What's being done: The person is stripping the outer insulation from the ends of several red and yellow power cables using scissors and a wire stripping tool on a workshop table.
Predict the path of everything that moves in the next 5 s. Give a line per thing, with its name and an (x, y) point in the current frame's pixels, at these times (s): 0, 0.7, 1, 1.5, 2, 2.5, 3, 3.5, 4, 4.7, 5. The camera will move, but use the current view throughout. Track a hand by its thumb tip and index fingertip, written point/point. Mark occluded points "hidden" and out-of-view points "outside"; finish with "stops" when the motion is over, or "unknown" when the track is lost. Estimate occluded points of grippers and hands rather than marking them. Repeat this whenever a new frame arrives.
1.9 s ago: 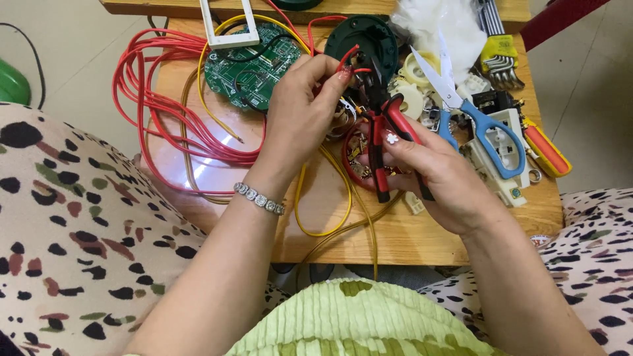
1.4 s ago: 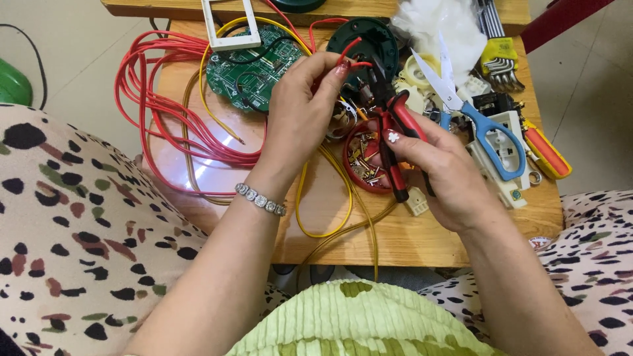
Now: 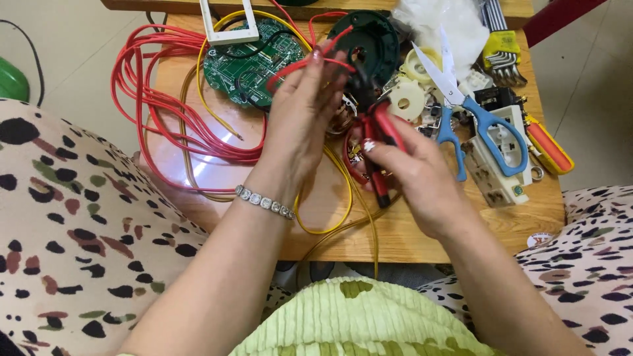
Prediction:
red and black pliers: (374, 124) (351, 136) (350, 137) (354, 144) (334, 149) (351, 141) (366, 133) (367, 132) (375, 128) stops
red two-strand wire: (297, 66) (282, 57) (280, 54) (283, 63) (275, 63) (285, 44) (300, 64) (309, 74) (314, 89) stops
left hand: (314, 60)/(331, 61) (297, 53)/(317, 60) (302, 53)/(318, 63) (305, 64)/(331, 65) (290, 58)/(313, 64) (311, 40)/(330, 41) (330, 60)/(326, 61) (352, 75)/(345, 69) (357, 85)/(351, 82) (364, 82)/(351, 84) (361, 80)/(348, 82)
right hand: (373, 149)/(360, 125) (357, 161)/(342, 132) (359, 160)/(340, 132) (349, 166)/(332, 160) (334, 175)/(327, 177) (349, 161)/(326, 171) (364, 160)/(341, 155) (366, 151)/(354, 149) (374, 141)/(350, 141) (367, 146)/(359, 141) (366, 145)/(358, 142)

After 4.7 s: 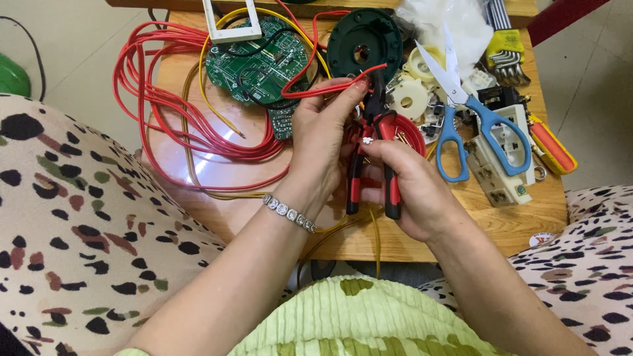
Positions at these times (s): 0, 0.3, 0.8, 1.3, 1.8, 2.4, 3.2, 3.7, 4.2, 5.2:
red and black pliers: (376, 130) (375, 130) (379, 131) (381, 130) (393, 125) (381, 128) stops
red two-strand wire: (316, 92) (316, 93) (317, 87) (316, 79) (337, 97) stops
left hand: (365, 83)/(352, 85) (362, 81)/(349, 83) (368, 88)/(355, 78) (367, 86)/(356, 78) (366, 100)/(358, 86) (352, 93)/(346, 98) (361, 98)/(365, 93) (359, 94)/(363, 94) stops
right hand: (367, 147)/(360, 142) (367, 146)/(359, 142) (374, 140)/(355, 139) (372, 141)/(363, 143) (391, 138)/(374, 148) (379, 139)/(358, 138) (369, 152)/(362, 149) (367, 146)/(363, 149) stops

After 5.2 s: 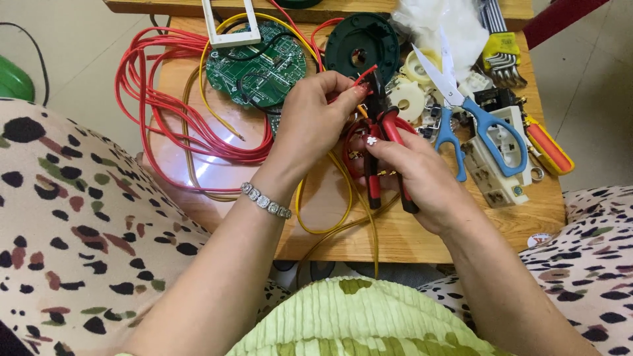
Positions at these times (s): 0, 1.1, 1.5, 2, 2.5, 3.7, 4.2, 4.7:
red and black pliers: (382, 127) (387, 127) (393, 127) (393, 124) (393, 125) (400, 130) (398, 131) (388, 137)
red two-strand wire: (333, 97) (341, 95) (349, 98) (350, 96) (353, 95) (362, 102) (354, 106) (340, 109)
left hand: (359, 95)/(363, 99) (360, 96)/(349, 102) (364, 100)/(354, 102) (367, 99)/(357, 97) (365, 96)/(359, 93) (365, 104)/(362, 100) (368, 112)/(363, 107) (356, 112)/(364, 114)
right hand: (366, 143)/(360, 147) (380, 145)/(369, 150) (385, 150)/(388, 161) (383, 146)/(379, 153) (391, 142)/(368, 140) (386, 147)/(387, 158) (390, 149)/(388, 161) (376, 154)/(380, 164)

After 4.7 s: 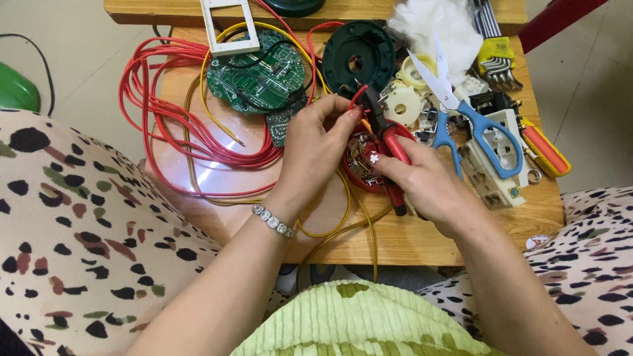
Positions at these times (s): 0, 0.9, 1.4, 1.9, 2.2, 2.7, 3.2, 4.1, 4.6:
red and black pliers: (387, 140) (390, 158) (376, 159) (381, 155) (385, 154) (380, 150) (382, 148) (392, 141) (388, 142)
red two-strand wire: (338, 114) (341, 130) (340, 128) (343, 125) (342, 122) (321, 109) (329, 112) (329, 111) (324, 99)
left hand: (355, 116)/(362, 119) (363, 133)/(362, 124) (356, 130)/(359, 129) (360, 124)/(363, 125) (359, 123)/(364, 120) (339, 103)/(344, 100) (348, 111)/(354, 97) (350, 109)/(357, 98) (335, 98)/(341, 89)
right hand: (375, 157)/(379, 167) (378, 171)/(378, 182) (363, 175)/(361, 183) (369, 171)/(363, 183) (374, 168)/(368, 171) (369, 165)/(366, 170) (369, 160)/(364, 164) (381, 156)/(379, 160) (380, 160)/(378, 158)

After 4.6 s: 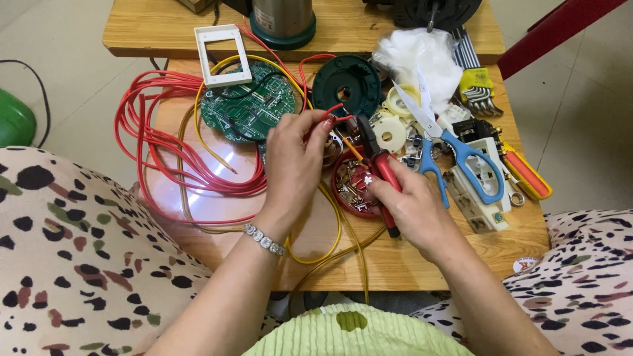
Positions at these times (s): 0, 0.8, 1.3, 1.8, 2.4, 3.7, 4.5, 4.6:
red and black pliers: (378, 165) (364, 168) (367, 166) (368, 164) (372, 160) (375, 157) (367, 158) (367, 157)
red two-strand wire: (315, 126) (317, 128) (318, 129) (325, 126) (328, 126) (330, 130) (331, 121) (331, 119)
left hand: (325, 125)/(331, 116) (327, 122)/(336, 136) (330, 122)/(339, 137) (337, 125)/(349, 136) (341, 128)/(347, 136) (347, 128)/(352, 137) (342, 126)/(347, 150) (342, 125)/(349, 146)
right hand: (370, 183)/(369, 180) (356, 183)/(353, 190) (356, 182)/(351, 180) (362, 171)/(353, 165) (365, 178)/(360, 168) (369, 166)/(361, 157) (362, 173)/(353, 159) (363, 169)/(353, 156)

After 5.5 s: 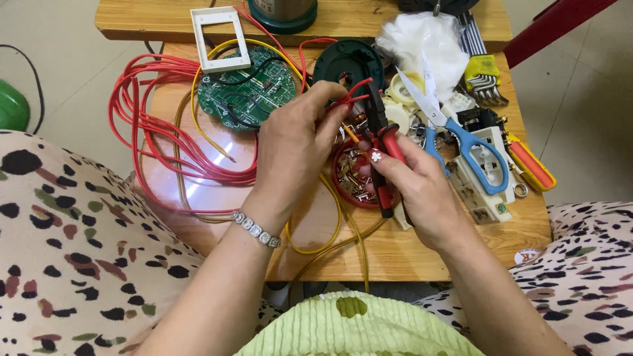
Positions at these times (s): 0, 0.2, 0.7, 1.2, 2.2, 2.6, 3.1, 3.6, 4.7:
red and black pliers: (383, 141) (382, 143) (351, 163) (358, 158) (329, 175) (327, 175) (325, 179) (314, 182) (319, 186)
red two-strand wire: (331, 105) (307, 79) (297, 122) (297, 115) (266, 89) (267, 86) (266, 87) (260, 94) (265, 96)
left hand: (344, 109)/(352, 95) (334, 100)/(351, 78) (319, 116)/(286, 115) (335, 118)/(336, 112) (280, 88)/(300, 92) (280, 88)/(300, 91) (280, 94)/(301, 94) (270, 101)/(291, 104) (280, 103)/(300, 107)
right hand: (376, 158)/(372, 134) (373, 160)/(366, 140) (343, 171)/(334, 161) (352, 164)/(342, 155) (325, 190)/(314, 176) (323, 189)/(313, 174) (316, 202)/(308, 197) (307, 211)/(303, 206) (310, 210)/(303, 208)

